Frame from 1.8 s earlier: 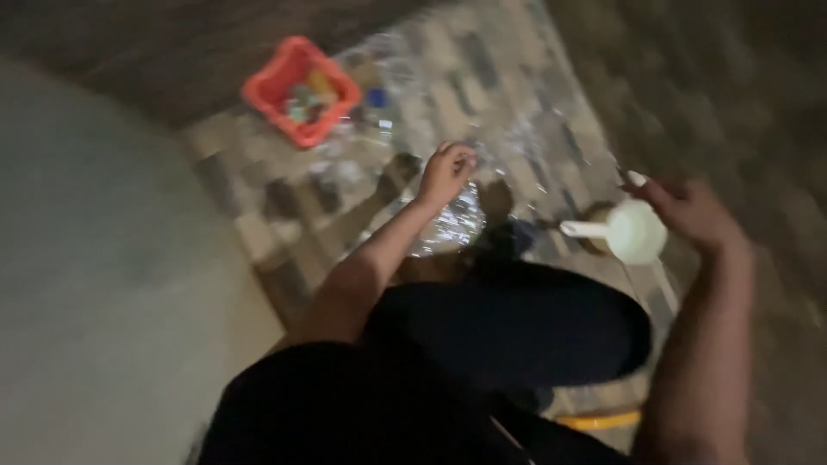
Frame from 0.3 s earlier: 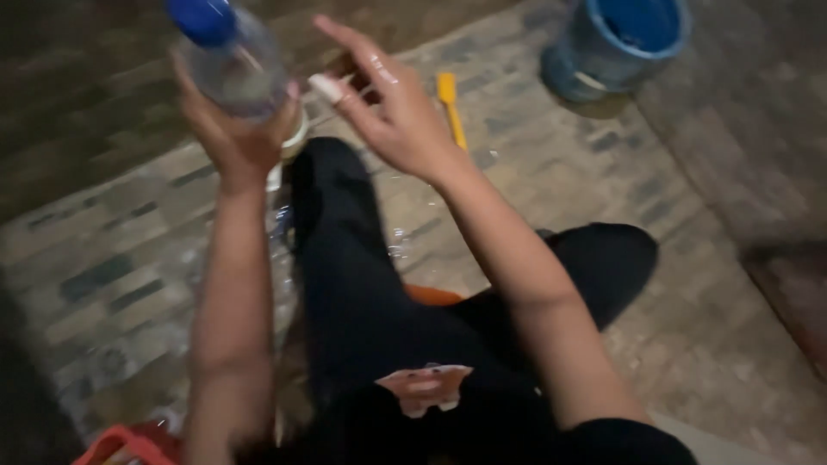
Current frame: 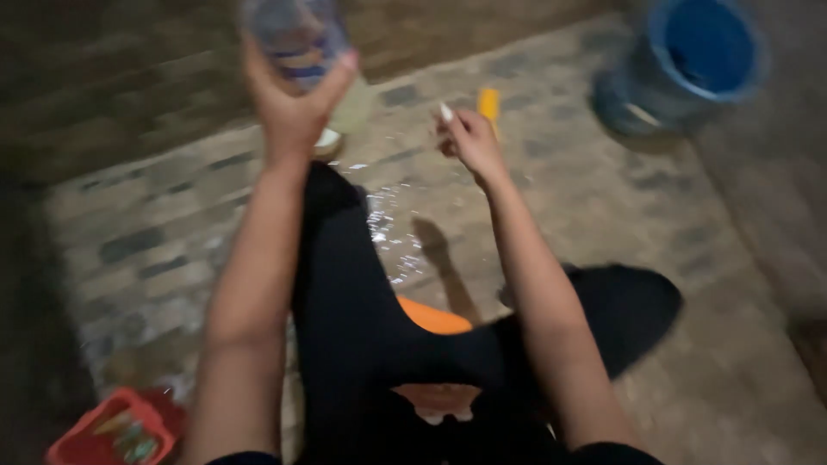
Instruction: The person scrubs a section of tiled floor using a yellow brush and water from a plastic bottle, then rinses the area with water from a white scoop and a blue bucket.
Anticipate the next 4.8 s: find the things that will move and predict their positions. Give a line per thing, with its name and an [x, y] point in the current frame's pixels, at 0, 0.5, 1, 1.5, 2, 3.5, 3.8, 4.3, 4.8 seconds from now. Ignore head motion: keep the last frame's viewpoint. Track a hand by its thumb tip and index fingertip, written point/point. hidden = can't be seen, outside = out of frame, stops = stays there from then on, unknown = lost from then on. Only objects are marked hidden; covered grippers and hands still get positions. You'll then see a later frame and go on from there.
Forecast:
clear plastic bottle: [308, 49] [323, 111] [349, 80] [472, 112] [530, 128] [545, 183] [554, 180] [565, 153] [569, 139]
blue bottle cap: [194, 78] [306, 63] [334, 26] [501, 77] [567, 99] [621, 166] [674, 168] [644, 173] [639, 166]
white water scoop: [327, 137] [327, 137] [410, 145] [552, 232] [613, 227] [619, 231] stops
left hand: [348, 62]/[291, 12] [354, 118]/[283, 93] [384, 102]/[335, 68] [482, 135]/[459, 84] [527, 149]/[516, 105] [541, 209]/[554, 173] [552, 201]/[563, 168] [559, 173]/[580, 139] [558, 156]/[585, 131]
right hand: [447, 113]/[438, 124] [320, 177]/[304, 184] [391, 170]/[388, 173] [514, 222]/[519, 221] [583, 233]/[578, 235] [589, 190]/[595, 168] [642, 187]/[648, 161] [615, 190]/[622, 167] [605, 176]/[616, 155]

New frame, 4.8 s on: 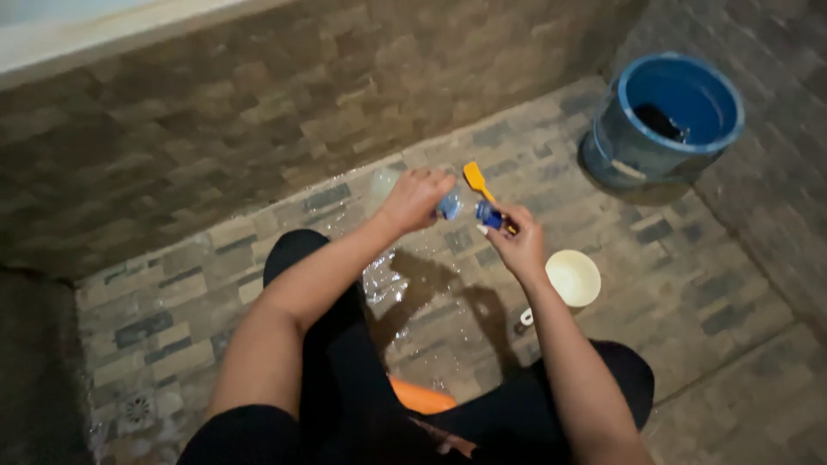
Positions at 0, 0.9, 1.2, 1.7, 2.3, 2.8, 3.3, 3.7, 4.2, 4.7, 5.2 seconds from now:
clear plastic bottle: [424, 196] [435, 181] [437, 179] [460, 177] [470, 176] [469, 188] [464, 199] [463, 225] [512, 231] [574, 214] [651, 271]
blue bottle cap: [494, 220] [504, 221] [506, 219] [552, 191] [586, 118] [531, 172] [519, 172] [515, 175] [561, 217] [607, 196] [684, 249]
white water scoop: [571, 279] [571, 279] [571, 279] [571, 279] [571, 279] [571, 279] [571, 279] [571, 279] [571, 279] [541, 299] [635, 352]
left hand: [432, 210]/[450, 184] [446, 185]/[466, 173] [443, 186]/[469, 171] [473, 198]/[483, 159] [475, 205]/[483, 165] [471, 222]/[487, 186] [469, 235]/[487, 201] [453, 255]/[478, 231] [498, 256]/[520, 229] [573, 234]/[569, 197] [647, 294]/[638, 261]
right hand: [483, 228]/[492, 206] [486, 226]/[498, 205] [489, 224]/[500, 204] [541, 200]/[559, 187] [586, 169]/[583, 150] [520, 231]/[521, 208] [520, 238]/[513, 208] [506, 242]/[499, 222] [538, 236]/[532, 267] [520, 315]/[505, 323] [610, 370]/[600, 379]

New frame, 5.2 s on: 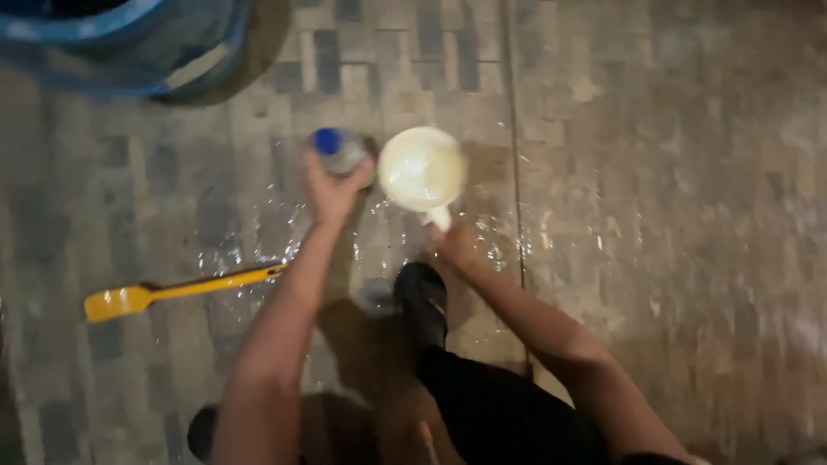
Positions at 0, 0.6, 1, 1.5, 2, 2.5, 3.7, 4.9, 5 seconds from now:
clear plastic bottle: [342, 158] [362, 160] [360, 166] [364, 199] stops
blue bottle cap: [327, 141] [352, 146] [359, 159] [364, 199] stops
white water scoop: [423, 171] [478, 142] [462, 146] [446, 181] stops
yellow long-handled brush: [187, 289] [187, 289] [187, 289] [187, 289] [193, 320] [253, 261] [234, 269] [274, 317] [304, 345]
left hand: [369, 160]/[323, 133] [391, 163]/[352, 131] [397, 172]/[357, 137] [281, 282]/[265, 264] [196, 437]/[188, 427] [192, 450]/[185, 438] [192, 450]/[186, 440] [185, 462]/[176, 451] [187, 461]/[178, 451]
right hand: [430, 223]/[434, 233] [471, 195]/[473, 205] [466, 202]/[470, 213] [385, 248]/[386, 236] [258, 317]/[258, 301] [304, 254]/[309, 258] [285, 268]/[292, 254] [291, 264]/[307, 254] [301, 256]/[317, 246]

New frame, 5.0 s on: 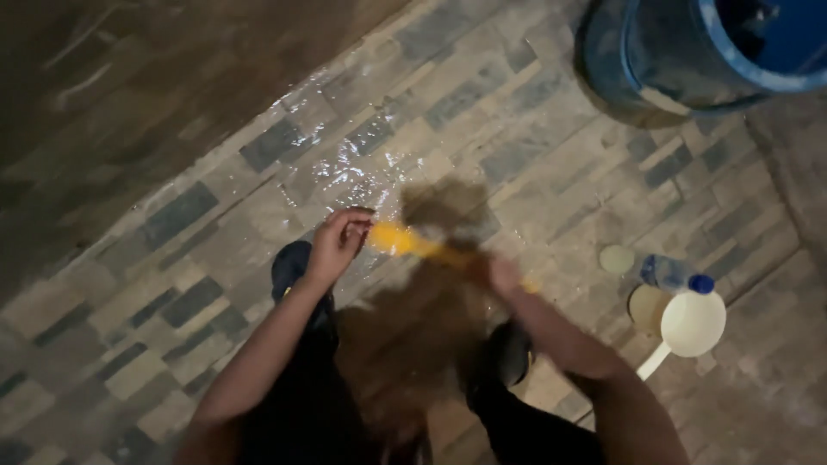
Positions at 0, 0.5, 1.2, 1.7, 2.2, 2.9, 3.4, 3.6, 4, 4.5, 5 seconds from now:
yellow long-handled brush: [447, 256] [518, 207] [435, 241] [468, 284] [523, 244] [441, 208] [454, 209] [482, 167] [556, 145] [525, 192] [469, 234]
left hand: [359, 225]/[366, 214] [359, 229]/[368, 217] [350, 226]/[359, 217] [348, 229]/[357, 219] [352, 234]/[358, 224] [357, 238]/[366, 207] [324, 212]/[327, 179] [328, 220]/[330, 188] [332, 223]/[333, 189] [360, 221]/[377, 194] [366, 220]/[381, 193]
right hand: [521, 216]/[530, 222] [533, 227]/[548, 220] [492, 228]/[499, 220] [499, 276]/[510, 285] [536, 269]/[536, 276] [478, 208]/[487, 219] [489, 209]/[490, 218] [486, 200]/[489, 208] [527, 177]/[534, 190] [526, 221]/[538, 224] [500, 237]/[510, 242]

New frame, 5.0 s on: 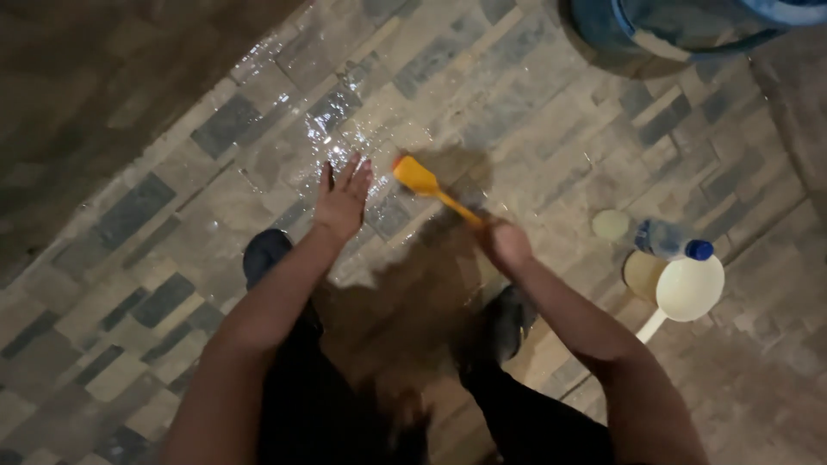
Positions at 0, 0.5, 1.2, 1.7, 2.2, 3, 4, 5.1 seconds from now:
yellow long-handled brush: [463, 212] [474, 170] [393, 247] [367, 239] [357, 258] [414, 180] [436, 256] [500, 214]
left hand: [354, 203]/[368, 173] [335, 214]/[345, 181] [302, 232]/[303, 203] [298, 237]/[298, 205] [299, 234]/[297, 201] [302, 237]/[311, 206] [297, 240]/[313, 214] [327, 245]/[353, 214]
right hand: [495, 213]/[506, 216] [489, 184]/[503, 186] [401, 274]/[413, 272] [372, 267]/[385, 264] [367, 281]/[381, 275] [399, 214]/[410, 219] [446, 275]/[461, 279] [517, 226]/[520, 232]

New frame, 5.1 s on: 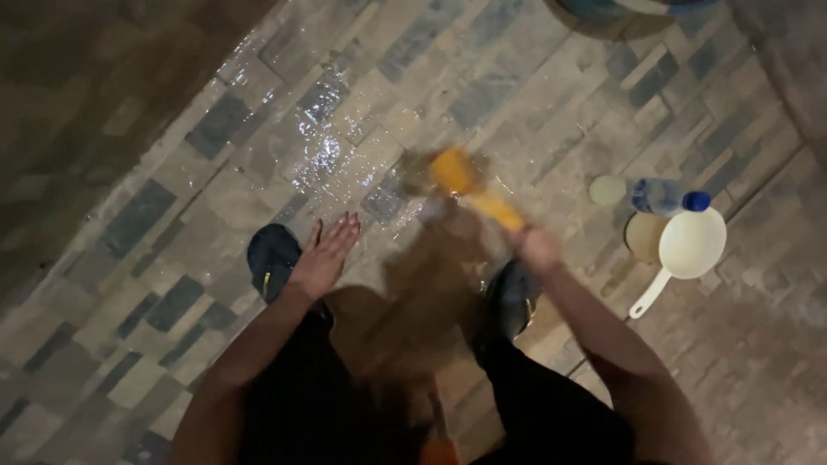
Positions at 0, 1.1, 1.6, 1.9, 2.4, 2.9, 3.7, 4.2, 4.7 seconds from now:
yellow long-handled brush: [501, 213] [503, 210] [438, 217] [519, 103] [487, 8] [388, 37] [407, 42] [365, 36] [446, 5]
left hand: [334, 257]/[357, 225] [372, 243]/[381, 211] [331, 195]/[321, 161] [309, 172]/[294, 140] [275, 144]/[256, 113] [260, 133]/[232, 108] [253, 162]/[223, 128] [245, 169]/[212, 143] [216, 157]/[182, 132]
right hand: [519, 224]/[523, 230] [528, 226]/[538, 227] [492, 207]/[496, 209] [518, 127]/[527, 130] [482, 41]/[496, 45] [406, 68]/[420, 60] [414, 77]/[424, 85] [366, 88]/[375, 84] [424, 52]/[428, 65]

